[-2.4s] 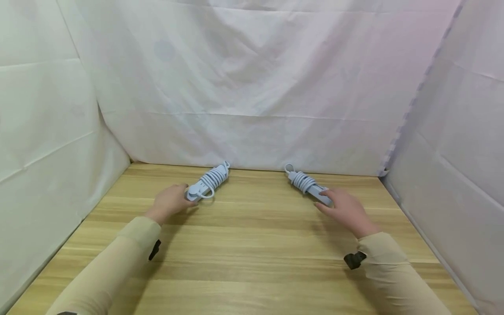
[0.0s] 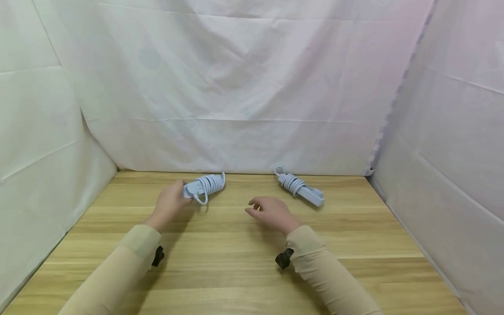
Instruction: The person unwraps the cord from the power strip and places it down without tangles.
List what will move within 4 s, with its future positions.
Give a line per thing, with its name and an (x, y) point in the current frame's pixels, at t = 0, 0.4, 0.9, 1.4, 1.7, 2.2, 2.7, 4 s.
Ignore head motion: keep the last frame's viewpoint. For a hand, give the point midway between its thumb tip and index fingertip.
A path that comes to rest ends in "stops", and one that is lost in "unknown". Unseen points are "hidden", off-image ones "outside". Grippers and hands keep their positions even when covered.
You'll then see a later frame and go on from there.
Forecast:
light blue power strip with wrapped cord: (203, 186) (209, 189) (214, 187) (222, 189) (228, 189) (233, 191) (233, 192) (232, 196)
left hand: (188, 194) (192, 196) (200, 195) (207, 197) (213, 198) (217, 202) (220, 201) (224, 202)
right hand: (248, 209) (239, 207) (231, 206) (223, 199) (221, 199) (218, 201) (219, 201) (218, 205)

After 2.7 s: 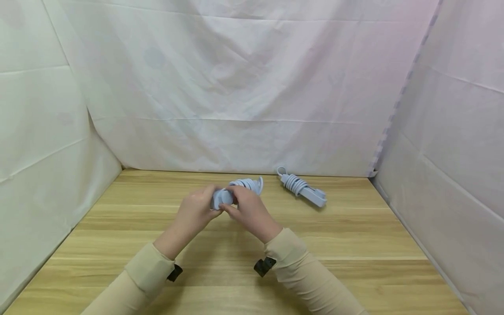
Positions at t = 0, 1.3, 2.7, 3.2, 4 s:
right hand: (222, 200) (220, 203) (222, 208) (224, 208) (226, 210)

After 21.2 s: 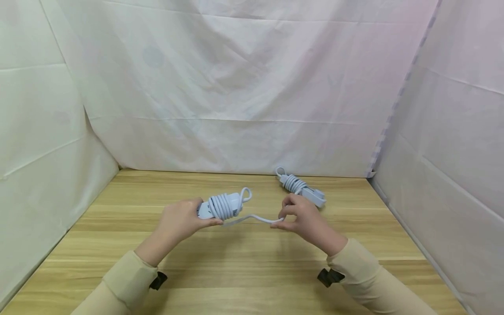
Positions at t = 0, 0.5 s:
right hand: (278, 228) (282, 217)

